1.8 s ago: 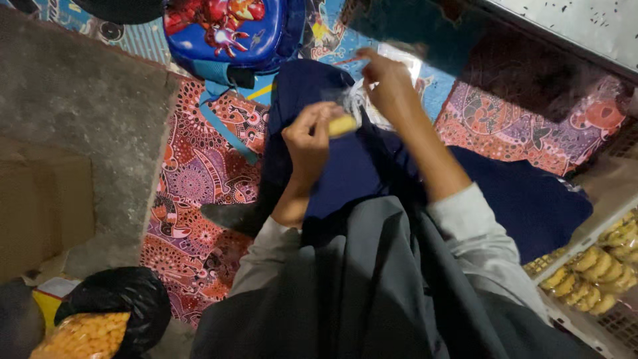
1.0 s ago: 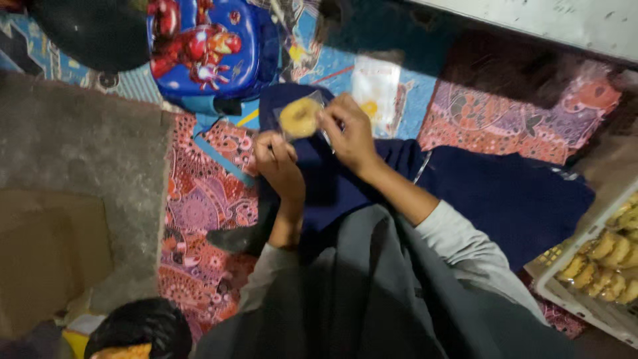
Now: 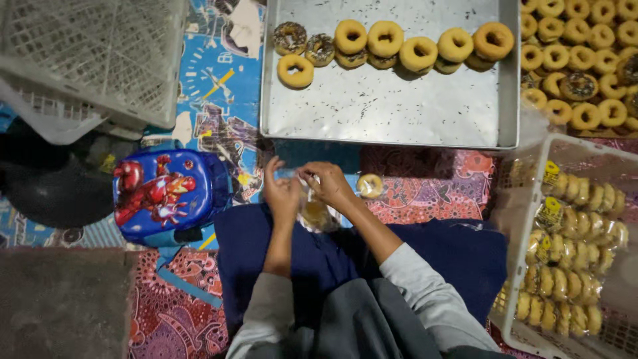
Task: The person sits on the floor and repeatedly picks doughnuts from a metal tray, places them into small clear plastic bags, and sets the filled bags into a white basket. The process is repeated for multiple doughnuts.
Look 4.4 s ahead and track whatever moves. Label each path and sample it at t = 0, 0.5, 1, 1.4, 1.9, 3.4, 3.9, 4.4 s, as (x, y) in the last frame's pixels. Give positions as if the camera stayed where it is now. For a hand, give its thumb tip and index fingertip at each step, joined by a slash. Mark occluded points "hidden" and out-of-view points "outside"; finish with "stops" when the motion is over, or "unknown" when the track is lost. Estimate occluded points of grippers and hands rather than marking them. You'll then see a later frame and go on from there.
chocolate sprinkle doughnut: (295, 71) (295, 71) (295, 71) (278, 73) (247, 153) (229, 305) (281, 291) (255, 260)
clear bag with yellow label: (299, 187) (253, 164) (204, 121) (170, 127) (194, 143) (196, 339) (265, 306) (244, 271)
left hand: (293, 175)/(278, 160) (253, 178)/(233, 163) (236, 170)/(247, 137) (198, 143)/(204, 137) (203, 154)/(216, 130) (242, 270)/(250, 260) (271, 252)/(279, 243) (264, 262)/(261, 268)
right hand: (309, 174)/(303, 166) (285, 171)/(280, 152) (259, 169)/(247, 148) (278, 85)/(285, 48) (258, 171)/(266, 134) (296, 226)/(290, 206) (300, 240)/(292, 237) (312, 235)/(311, 227)

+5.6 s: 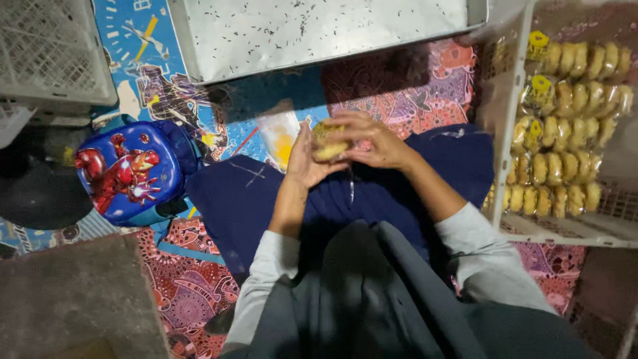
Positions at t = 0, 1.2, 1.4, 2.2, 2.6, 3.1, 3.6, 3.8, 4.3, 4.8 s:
chocolate sprinkle doughnut: (328, 134) (610, 40) (610, 40) hidden hidden hidden hidden hidden hidden hidden
chocolate sprinkle doughnut: outside outside outside outside outside (162, 95) (210, 229) (219, 246) (204, 247) (226, 219)
clear bag with yellow label: (328, 134) (611, 36) (611, 36) hidden hidden hidden hidden hidden hidden hidden
clear bag with yellow label: hidden (272, 121) (298, 116) (152, 91) (142, 83) (137, 90) (207, 226) (216, 241) (197, 242) (225, 218)
left hand: (308, 126)/(331, 126) (305, 117)/(307, 109) (309, 117)/(290, 94) (171, 91)/(153, 80) (133, 96)/(145, 79) (187, 113)/(174, 101) (209, 214)/(216, 207) (214, 216)/(223, 209) (204, 230)/(205, 218) (219, 217)/(225, 211)
right hand: (356, 144)/(354, 119) (394, 82)/(407, 49) (313, 103)/(310, 95) (212, 27)/outside (205, 12)/outside (188, 113)/(177, 69) (220, 213)/(223, 205) (223, 232)/(221, 226) (259, 203)/(245, 184) (246, 193)/(244, 198)

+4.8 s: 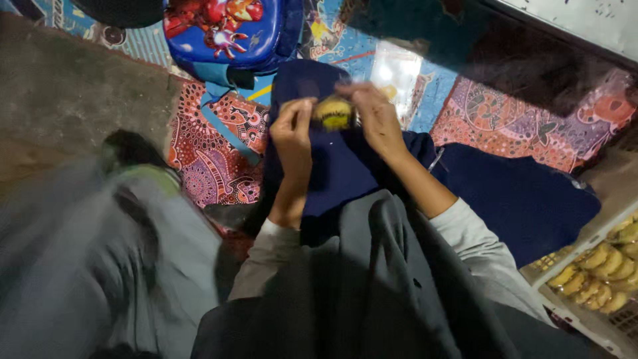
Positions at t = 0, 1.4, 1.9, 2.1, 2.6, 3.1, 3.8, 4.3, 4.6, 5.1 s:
chocolate sprinkle doughnut: (334, 114) (441, 79) stops
chocolate sprinkle doughnut: outside outside outside outside outside outside (352, 76) (325, 128) (335, 119) (334, 140)
clear bag with yellow label: (334, 112) (441, 79) stops
clear bag with yellow label: hidden (391, 21) outside outside outside outside (349, 70) (332, 114) (343, 111) (335, 129)
left hand: (308, 108)/(314, 106) (375, 22)/outside outside outside outside outside (364, 104)/(362, 83) (316, 103)/(320, 95) (315, 107)/(321, 99) (294, 117)/(315, 112)
right hand: (356, 98)/(345, 103) (399, 41)/(412, 14) (371, 48)/(367, 15) outside outside (411, 5)/outside (369, 91)/(368, 70) (335, 120)/(332, 105) (354, 93)/(351, 73) (346, 121)/(335, 116)

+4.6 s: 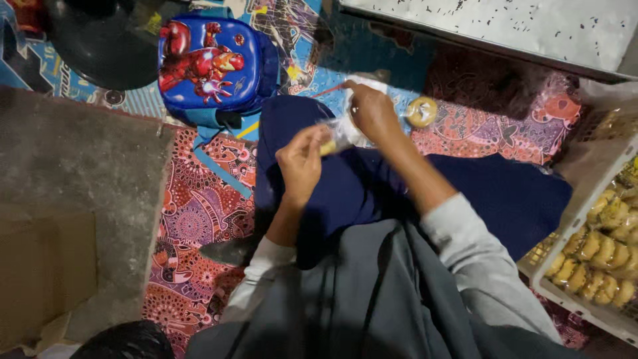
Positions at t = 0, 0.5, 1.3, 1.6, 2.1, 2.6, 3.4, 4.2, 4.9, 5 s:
chocolate sprinkle doughnut: (422, 111) (422, 111) (422, 111) (416, 126) (482, 157) hidden hidden hidden hidden hidden
chocolate sprinkle doughnut: (329, 143) (332, 163) (406, 114) (421, 107) (521, 146) hidden hidden hidden hidden hidden
clear bag with yellow label: (422, 111) (422, 111) (422, 111) (416, 126) (482, 157) hidden hidden hidden hidden hidden
clear bag with yellow label: (337, 136) (332, 153) (398, 120) (412, 114) (481, 151) hidden hidden hidden hidden hidden
clear bag with yellow label: hidden hidden hidden hidden hidden (363, 96) (417, 45) outside outside outside
left hand: (310, 133)/(315, 126) (292, 145)/(312, 139) (378, 119)/(373, 118) (418, 115)/(411, 113) (467, 158)/(490, 125) (356, 92)/(357, 90) (409, 61)/(412, 50) outside outside outside
right hand: (346, 118)/(342, 101) (341, 146)/(331, 142) (407, 110)/(408, 104) (435, 103)/(438, 101) (498, 136)/(477, 133) outside (428, 59)/(431, 34) outside (355, 24)/outside (356, 26)/outside

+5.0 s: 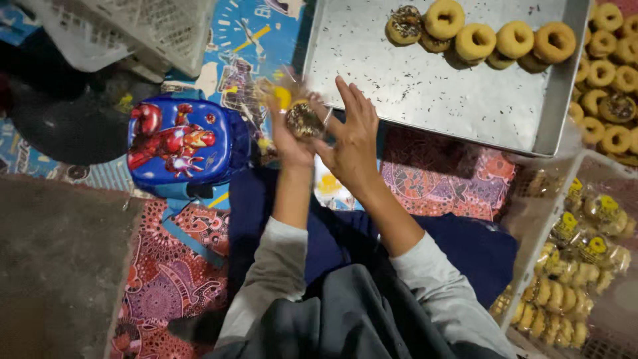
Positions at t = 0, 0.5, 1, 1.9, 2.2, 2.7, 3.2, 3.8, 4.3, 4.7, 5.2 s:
chocolate sprinkle doughnut: (305, 120) (292, 205) (284, 241) (273, 227) (280, 230) (286, 234) (286, 214) (352, 189) (397, 173) stops
clear bag with yellow label: (293, 106) (295, 197) (288, 234) (275, 214) (281, 219) (290, 222) (286, 213) (351, 190) (397, 173) stops
clear bag with yellow label: hidden hidden hidden hidden hidden hidden hidden (345, 168) (377, 130) (407, 121) (311, 104)
left hand: (269, 100)/(274, 72) (277, 204)/(279, 192) (269, 218)/(272, 209) (262, 223)/(252, 212) (251, 201)/(262, 203) (279, 207)/(282, 213) (265, 225)/(267, 231) (351, 163)/(349, 157) (416, 157)/(414, 151) (408, 153)/(404, 136) (285, 94)/(294, 92)
right hand: (312, 139)/(314, 102) (304, 202)/(304, 189) (281, 229)/(265, 214) (294, 218)/(291, 211) (289, 199)/(284, 203) (310, 215)/(307, 215) (303, 211)/(309, 215) (385, 154)/(403, 144) (368, 146)/(366, 136) (382, 145)/(383, 129) (401, 40)/outside

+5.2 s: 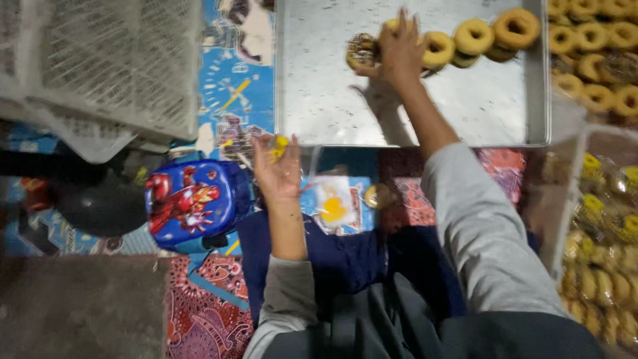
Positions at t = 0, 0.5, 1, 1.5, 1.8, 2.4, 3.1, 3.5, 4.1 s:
chocolate sprinkle doughnut: (364, 53) (305, 155) (299, 177) (279, 282) (282, 289) (307, 277) (290, 269) (245, 282) (386, 183)
clear bag with yellow label: (281, 150) (267, 141) (291, 170) (282, 268) (285, 284) (305, 268) (287, 257) (240, 279) (384, 182)
left hand: (256, 146)/(263, 143) (241, 150)/(256, 134) (308, 197)/(290, 173) (266, 264)/(274, 260) (270, 267)/(274, 258) (276, 287)/(269, 276) (262, 266)/(270, 259) (240, 293)/(244, 291) (374, 189)/(370, 185)
right hand: (357, 75)/(380, 33) (318, 168)/(316, 137) (308, 190)/(311, 160) (286, 263)/(289, 258) (277, 273)/(260, 261) (313, 274)/(305, 259) (296, 239)/(294, 248) (258, 281)/(263, 276) (378, 181)/(380, 173)

